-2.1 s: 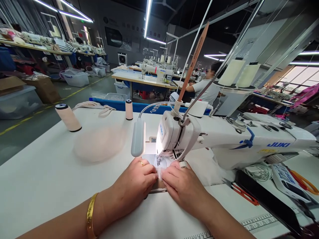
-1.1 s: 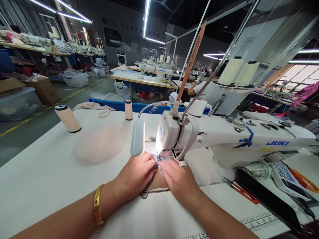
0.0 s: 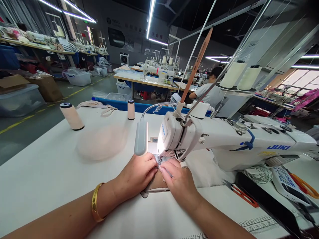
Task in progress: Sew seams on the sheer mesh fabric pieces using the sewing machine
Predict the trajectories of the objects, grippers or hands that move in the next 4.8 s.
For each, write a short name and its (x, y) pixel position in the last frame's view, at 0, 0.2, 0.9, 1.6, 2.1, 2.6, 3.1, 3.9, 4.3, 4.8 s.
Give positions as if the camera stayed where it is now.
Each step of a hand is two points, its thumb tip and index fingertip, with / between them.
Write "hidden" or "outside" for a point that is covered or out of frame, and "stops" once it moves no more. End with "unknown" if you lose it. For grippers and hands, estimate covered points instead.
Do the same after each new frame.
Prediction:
sheer pale pink mesh piece: (159, 161) (159, 161) (160, 161) (157, 156) (152, 146) (126, 166) hidden (20, 190) (83, 148) (95, 141)
left hand: (154, 166)/(155, 171) (154, 165)/(157, 171) (155, 166)/(158, 172) (153, 156)/(155, 159) (156, 140)/(152, 142) unknown
right hand: (165, 166)/(163, 174) (168, 171)/(165, 179) (174, 174)/(168, 179) (174, 170)/(165, 168) (169, 170)/(162, 170) (145, 200)/(132, 188) outside/(84, 225) (72, 166)/(97, 163) (105, 123)/(111, 128) (113, 127)/(116, 126)

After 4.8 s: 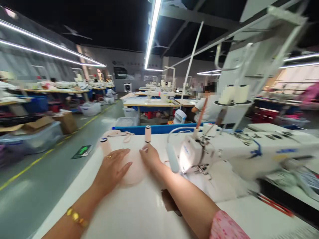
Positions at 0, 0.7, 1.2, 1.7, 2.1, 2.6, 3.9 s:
sheer pale pink mesh piece: (133, 165) (141, 163) stops
sheer pale pink mesh piece: hidden (210, 185) (196, 209) (189, 211) (194, 209) (196, 207) (197, 210)
left hand: (127, 163)/(128, 153) (158, 183)/(163, 173) (183, 218)/(189, 232) (174, 226)/(183, 238) (188, 207)/(194, 207) (194, 194)/(184, 197) (195, 189)/(190, 195)
right hand: (140, 151)/(142, 149) (215, 192)/(209, 189) (214, 207)/(205, 193) (250, 177)/(239, 171) (206, 220)/(198, 217) (201, 206)/(196, 192) (194, 189)/(198, 194)

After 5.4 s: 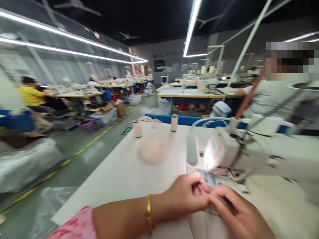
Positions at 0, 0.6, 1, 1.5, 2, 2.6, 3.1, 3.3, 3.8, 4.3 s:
sheer pale pink mesh piece: (207, 211) (215, 214) (214, 212) (214, 213) (216, 213) (217, 214) (209, 213) (211, 211) (213, 208) (214, 201)
left hand: (213, 205)/(206, 198) (217, 191)/(205, 193) (215, 191)/(208, 194) (216, 191)/(209, 196) (217, 190)/(206, 191) (220, 193)/(207, 198) (205, 188)/(202, 194) (202, 186)/(204, 198) (206, 185)/(211, 193) (204, 185)/(211, 186)

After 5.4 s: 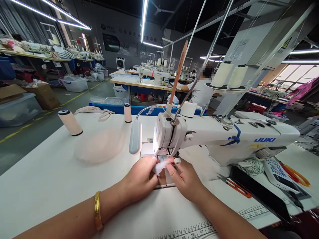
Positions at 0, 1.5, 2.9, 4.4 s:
left hand: (153, 173)/(155, 173) (150, 167)/(152, 173) (148, 169)/(155, 174) (148, 172)/(155, 178)
right hand: (169, 164)/(163, 166) (169, 163)/(162, 163) (169, 172)/(159, 172) (167, 174)/(162, 180)

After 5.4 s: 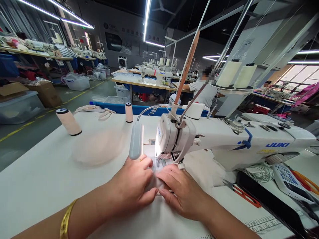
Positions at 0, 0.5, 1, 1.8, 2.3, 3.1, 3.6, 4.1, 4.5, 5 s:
sheer pale pink mesh piece: (157, 181) (160, 182) (160, 177) (159, 171) (157, 160) (139, 186) (147, 189) (157, 187) (164, 189) (165, 189)
left hand: (154, 185)/(144, 187) (156, 185)/(151, 195) (154, 173)/(156, 181) (148, 180)/(154, 187) (153, 166)/(156, 170) (138, 172)/(139, 175) (139, 166)/(128, 171) (146, 180)/(139, 186) (159, 180)/(160, 175) (157, 178)/(166, 178)
right hand: (161, 189)/(158, 184) (170, 186)/(166, 191) (171, 177)/(167, 180) (171, 180)/(160, 180) (172, 173)/(161, 168) (149, 204)/(135, 200) (169, 196)/(173, 205) (164, 190)/(164, 184) (166, 180)/(169, 188) (168, 179)/(165, 186)

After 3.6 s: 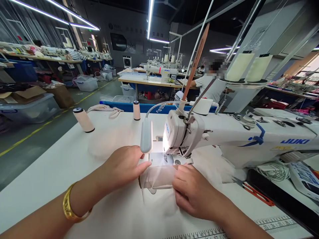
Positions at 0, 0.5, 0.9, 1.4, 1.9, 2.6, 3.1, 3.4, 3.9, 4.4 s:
sheer pale pink mesh piece: (156, 181) (165, 179) (172, 182) (173, 182) (172, 181) (171, 181) (171, 181) (171, 181) (190, 210) (170, 186)
left hand: (148, 160)/(138, 164) (154, 173)/(148, 178) (167, 173)/(168, 168) (165, 171)/(174, 171) (163, 169)/(174, 166) (163, 166)/(171, 168) (163, 166)/(170, 170) (163, 167)/(169, 171) (179, 193)/(178, 203) (162, 170)/(163, 179)
right hand: (177, 188)/(181, 197) (172, 182)/(172, 177) (173, 173)/(177, 181) (175, 172)/(173, 179) (177, 173)/(181, 182) (174, 172)/(176, 183) (174, 173)/(171, 177) (175, 175)/(171, 172) (189, 195)/(194, 205) (170, 166)/(174, 169)

